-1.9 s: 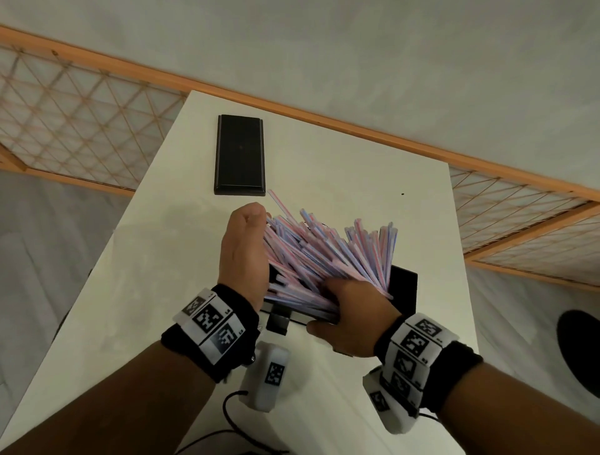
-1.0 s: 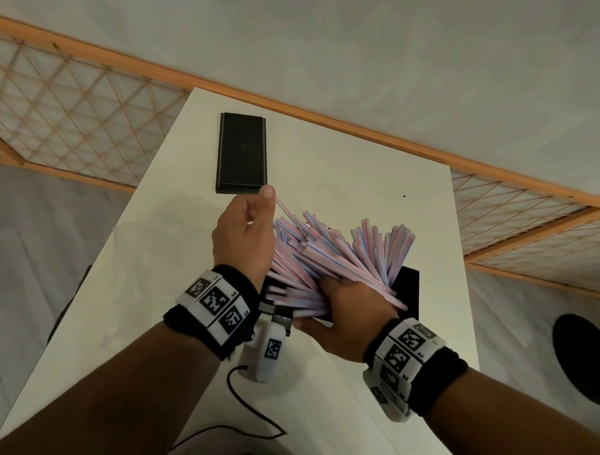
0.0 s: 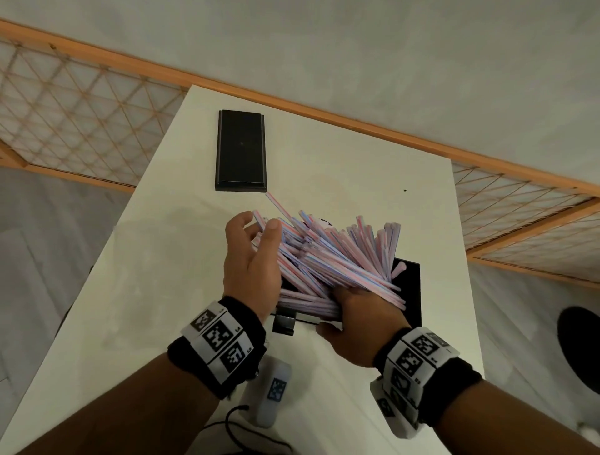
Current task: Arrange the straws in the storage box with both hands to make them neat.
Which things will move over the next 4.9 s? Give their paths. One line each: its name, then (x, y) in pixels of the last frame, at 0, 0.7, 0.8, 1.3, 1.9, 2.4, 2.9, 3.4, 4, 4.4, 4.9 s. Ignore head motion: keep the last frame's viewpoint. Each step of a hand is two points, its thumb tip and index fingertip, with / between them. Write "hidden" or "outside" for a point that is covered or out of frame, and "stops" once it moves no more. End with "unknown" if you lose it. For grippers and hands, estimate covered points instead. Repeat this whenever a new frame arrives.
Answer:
left hand: (272, 215)/(257, 209) (275, 212)/(283, 224) (262, 211)/(255, 212) (261, 195)/(245, 189) (280, 222)/(256, 204) (282, 212)/(264, 208) (288, 216)/(257, 198) (259, 205)/(258, 208) (274, 208)/(262, 209) (273, 209)/(269, 208) (277, 215)/(282, 217)
right hand: (315, 324)/(325, 300) (288, 316)/(318, 285) (290, 313)/(318, 290) (284, 289)/(298, 287) (279, 304)/(290, 262) (358, 333)/(330, 323) (359, 330)/(353, 330) (325, 305)/(341, 288) (306, 317)/(317, 292) (294, 315)/(315, 282) (283, 310)/(298, 280)

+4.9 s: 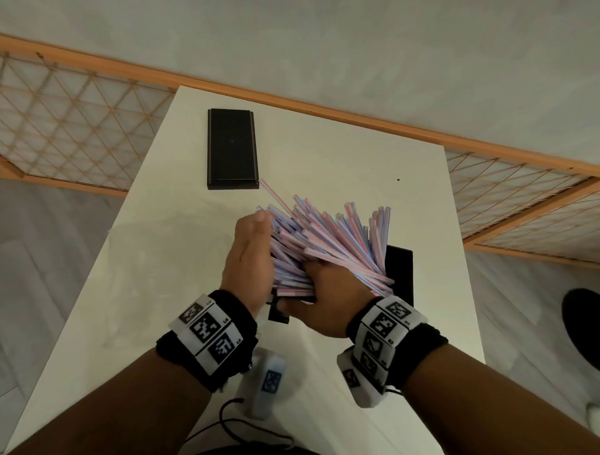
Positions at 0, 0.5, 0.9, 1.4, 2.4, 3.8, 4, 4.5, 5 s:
bunch of pink and blue straws: (323, 248) (323, 246) (321, 248) (320, 250) (360, 275) (320, 250) stops
left hand: (262, 207)/(270, 211) (243, 203)/(257, 208) (249, 205)/(251, 202) (276, 222)/(272, 227) (455, 59)/(446, 99) (274, 206)/(273, 226) (262, 199)/(263, 211) (268, 194)/(259, 204) (272, 209)/(256, 210)
right hand: (276, 302)/(292, 273) (255, 296)/(281, 269) (288, 301)/(297, 261) (307, 289)/(320, 273) (349, 193)/(360, 240) (314, 285)/(333, 271) (310, 300)/(334, 280) (319, 286)/(332, 294) (318, 293)/(353, 304)

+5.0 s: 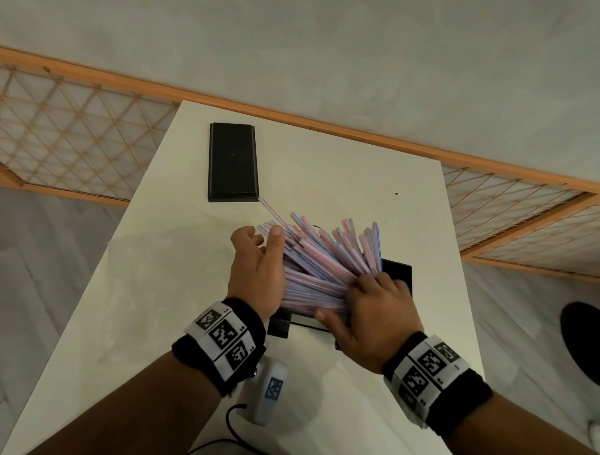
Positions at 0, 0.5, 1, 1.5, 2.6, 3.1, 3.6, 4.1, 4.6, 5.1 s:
bunch of pink and blue straws: (323, 266) (326, 267) (323, 267) (325, 271) (327, 270) (330, 267) (323, 281) (317, 280) (320, 287) (325, 293)
left hand: (273, 224)/(257, 225) (266, 221)/(259, 232) (271, 222)/(260, 237) (280, 237)/(257, 240) (284, 245)/(256, 246) (316, 329)/(317, 315) (312, 338)/(308, 325) (319, 346)/(322, 311) (313, 354)/(307, 328) (318, 343)/(309, 320)
right hand: (318, 308)/(352, 319) (281, 321)/(309, 297) (286, 327)/(298, 299) (320, 338)/(322, 304) (325, 335)/(322, 303) (339, 332)/(340, 315) (339, 343)/(343, 332) (334, 348)/(334, 317) (339, 351)/(341, 335) (351, 356)/(353, 334)

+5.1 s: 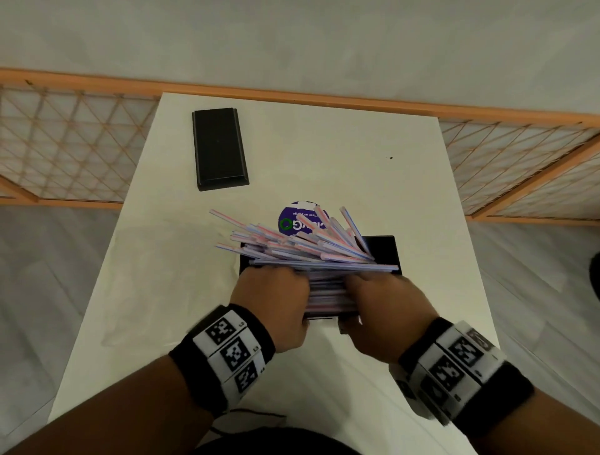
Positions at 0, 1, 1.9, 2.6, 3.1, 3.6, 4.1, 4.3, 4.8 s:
bunch of pink and blue straws: (314, 265) (312, 260) (312, 262) (308, 269) (291, 267) (297, 270) (303, 274) (308, 275) (297, 275)
left hand: (311, 313)/(301, 292) (308, 323)/(310, 279) (318, 335)/(315, 286) (318, 296)/(297, 294) (215, 195)/(241, 222) (237, 201)/(227, 214) (216, 205)/(225, 216) (246, 211)/(226, 216) (250, 211)/(257, 224)
right hand: (344, 322)/(346, 301) (314, 333)/(330, 288) (309, 339)/(317, 294) (331, 299)/(354, 292) (298, 291)/(307, 263) (291, 290)/(303, 267) (289, 303)/(284, 277) (260, 308)/(278, 280) (321, 302)/(343, 281)

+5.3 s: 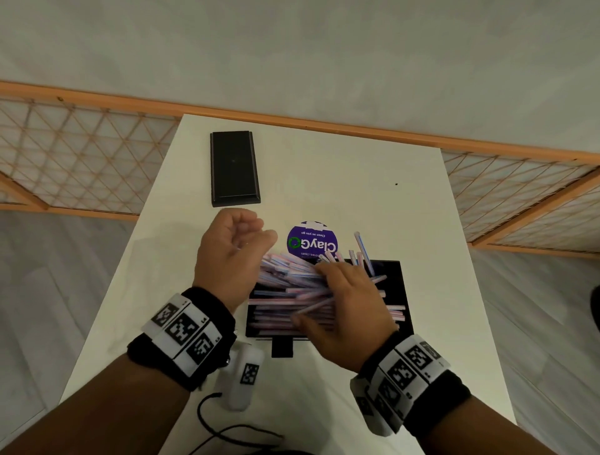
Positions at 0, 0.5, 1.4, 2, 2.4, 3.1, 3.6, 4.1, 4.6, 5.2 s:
bunch of pink and blue straws: (311, 293) (325, 293) (370, 290) (367, 291) (366, 291) (327, 299) (305, 298) (316, 295) (312, 297) (310, 295)
left hand: (271, 231)/(261, 221) (301, 218)/(287, 228) (382, 269)/(350, 264) (376, 282)/(372, 241) (363, 256)/(363, 264) (364, 226)/(367, 229) (336, 204)/(338, 248) (279, 250)/(264, 226) (251, 232)/(255, 244) (263, 238)/(264, 248)
right hand: (294, 318)/(313, 270) (266, 329)/(290, 270) (294, 347)/(287, 283) (291, 344)/(285, 287) (292, 334)/(290, 297) (327, 257)/(339, 236) (296, 286)/(305, 284) (263, 325)/(297, 305) (292, 315)/(318, 270) (298, 315)/(307, 286)

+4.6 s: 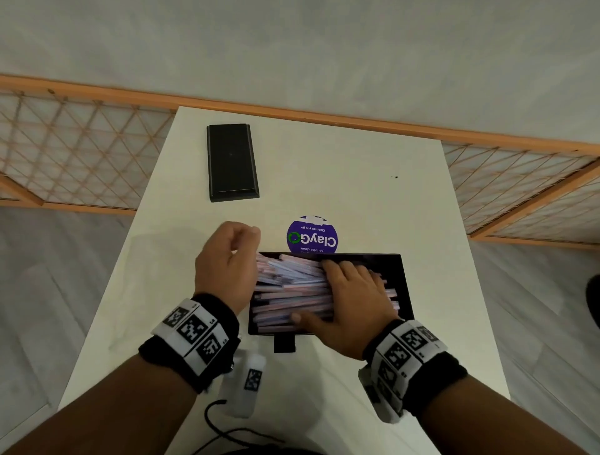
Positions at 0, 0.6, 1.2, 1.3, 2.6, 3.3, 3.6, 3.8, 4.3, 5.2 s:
bunch of pink and blue straws: (314, 294) (311, 292) (311, 283) (309, 283) (320, 293) (323, 298) (324, 305) (315, 304) (312, 303) (320, 303)
left hand: (252, 228)/(256, 240) (263, 235)/(264, 245) (244, 212)/(246, 220) (218, 206)/(234, 206) (292, 260)/(281, 285) (326, 316)/(303, 312) (321, 296)/(302, 291) (277, 234)/(259, 222) (248, 223)/(265, 232) (272, 231)/(257, 224)
right hand: (294, 312)/(319, 266) (299, 312)/(308, 282) (302, 301)/(299, 274) (303, 301)/(301, 275) (328, 321)/(350, 298) (315, 354)/(345, 318) (319, 352)/(349, 311) (321, 349)/(347, 318) (270, 336)/(294, 281) (270, 350)/(296, 290)

